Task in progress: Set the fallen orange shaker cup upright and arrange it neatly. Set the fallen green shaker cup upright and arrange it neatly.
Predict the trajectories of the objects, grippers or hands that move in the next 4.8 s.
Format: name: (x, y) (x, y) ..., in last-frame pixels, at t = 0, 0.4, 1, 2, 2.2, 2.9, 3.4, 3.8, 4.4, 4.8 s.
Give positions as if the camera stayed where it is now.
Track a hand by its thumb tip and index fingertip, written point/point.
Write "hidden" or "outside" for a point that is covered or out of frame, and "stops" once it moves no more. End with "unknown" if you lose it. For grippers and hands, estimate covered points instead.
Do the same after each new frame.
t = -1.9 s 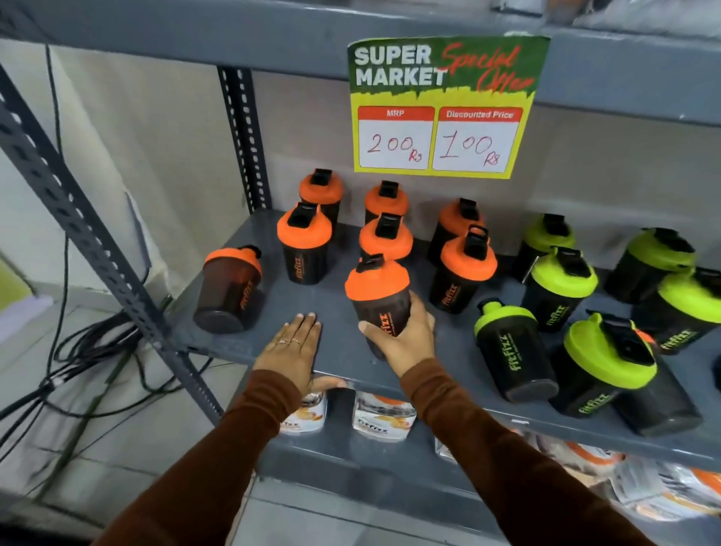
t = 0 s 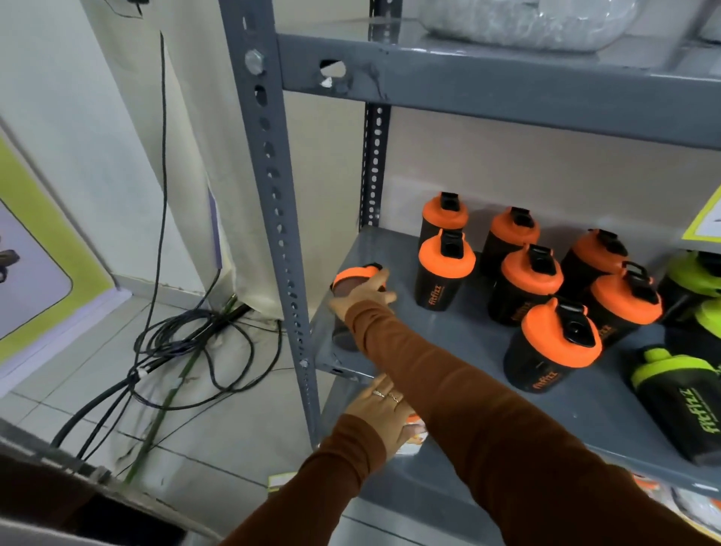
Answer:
black shaker cup with orange lid: hidden (405, 284) (449, 322) (436, 328) stops
black shaker cup with green lid: (682, 400) (682, 400) (682, 400) (682, 400) (674, 386) (689, 368) outside outside outside outside

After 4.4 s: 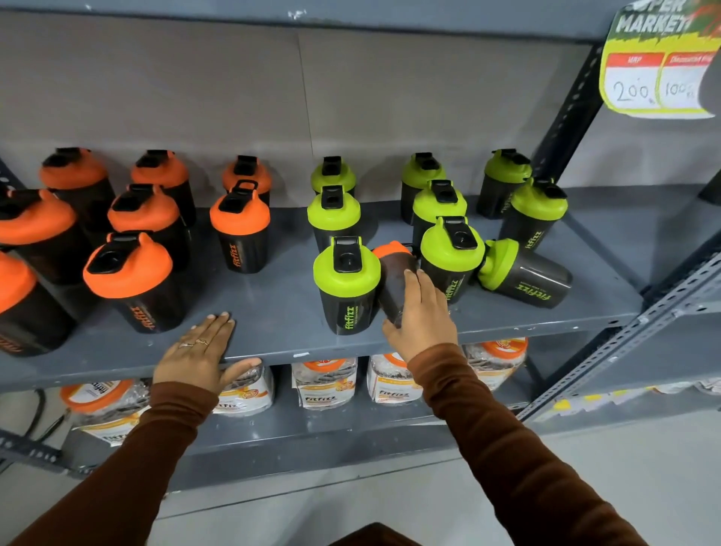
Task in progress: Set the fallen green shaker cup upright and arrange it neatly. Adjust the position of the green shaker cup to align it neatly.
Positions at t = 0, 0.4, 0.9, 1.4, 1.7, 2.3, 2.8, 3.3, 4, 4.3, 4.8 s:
black shaker cup with green lid: (451, 259) (451, 259) (451, 259) (451, 259) (451, 259) (451, 259) (451, 259) (451, 259) (462, 268) (468, 273) (468, 275)
black shaker cup with orange lid: (397, 279) (412, 274) (424, 226) (243, 267) (242, 280) stops
black shaker cup with green lid: (526, 274) (526, 274) (526, 274) (526, 274) (526, 274) (526, 274) (509, 271) (561, 262) (564, 265) (568, 267) (574, 270)
left hand: (262, 347)/(223, 337) (261, 352)/(227, 328) (248, 357)/(228, 315) (201, 347)/(199, 349) (218, 368)/(202, 344) (377, 371)/(381, 352) (440, 339)/(410, 323) (459, 311)/(409, 267) (471, 310)/(433, 275) (474, 316)/(435, 280) (469, 325)/(433, 283)
right hand: (387, 318)/(410, 268) (402, 306)/(440, 273) (399, 272)/(401, 233) (226, 320)/(261, 266) (231, 330)/(267, 278) (463, 323)/(459, 322) (527, 290)/(532, 246) (537, 283)/(580, 254) (543, 303)/(569, 276) (547, 308)/(569, 281) (552, 313)/(577, 279)

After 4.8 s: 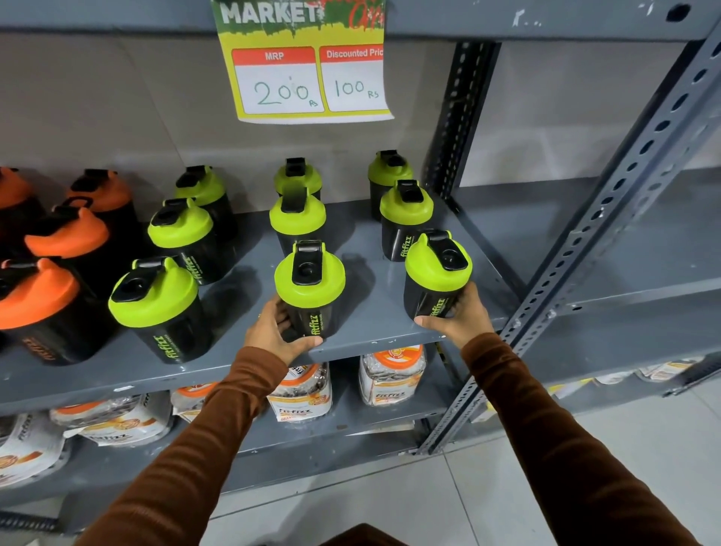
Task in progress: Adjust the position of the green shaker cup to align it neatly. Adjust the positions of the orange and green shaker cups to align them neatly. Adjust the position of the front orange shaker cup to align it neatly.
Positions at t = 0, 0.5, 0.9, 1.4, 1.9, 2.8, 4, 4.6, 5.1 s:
black shaker cup with orange lid: (45, 312) (45, 312) (45, 312) (45, 312) (45, 312) (57, 321) (31, 327) stops
black shaker cup with green lid: (160, 310) (160, 310) (160, 310) (160, 310) (160, 310) (176, 308) (183, 308) (164, 311) (164, 311)
left hand: (324, 342)/(292, 298) (322, 343)/(291, 300) (323, 341)/(290, 298) (279, 356)/(268, 332) (92, 353)/(41, 350) (95, 365)/(45, 326) (55, 357)/(45, 321) outside outside
right hand: (414, 323)/(445, 285) (415, 324)/(444, 284) (415, 323)/(445, 282) (371, 345)/(393, 337) (159, 368)/(222, 296) (158, 363)/(206, 320) (163, 362)/(207, 315) (150, 375)/(195, 337) outside

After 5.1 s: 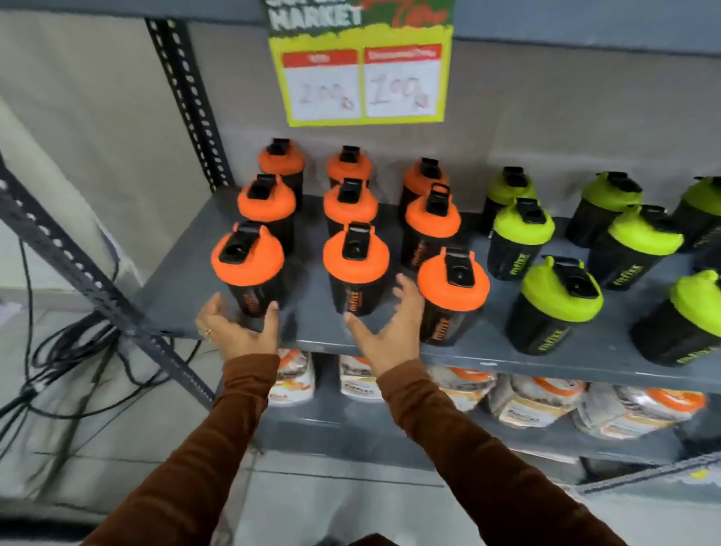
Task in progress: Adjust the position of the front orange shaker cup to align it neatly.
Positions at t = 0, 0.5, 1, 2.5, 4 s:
black shaker cup with orange lid: (356, 269) (359, 272) (352, 283) (345, 286) (345, 286)
left hand: (275, 305)/(227, 296) (268, 314)/(245, 271) (263, 323)/(248, 288) (341, 343)/(299, 310) (338, 348)/(315, 301)
right hand: (346, 317)/(392, 279) (329, 305)/(372, 278) (319, 318)/(364, 296) (418, 337)/(463, 334) (405, 351)/(465, 322)

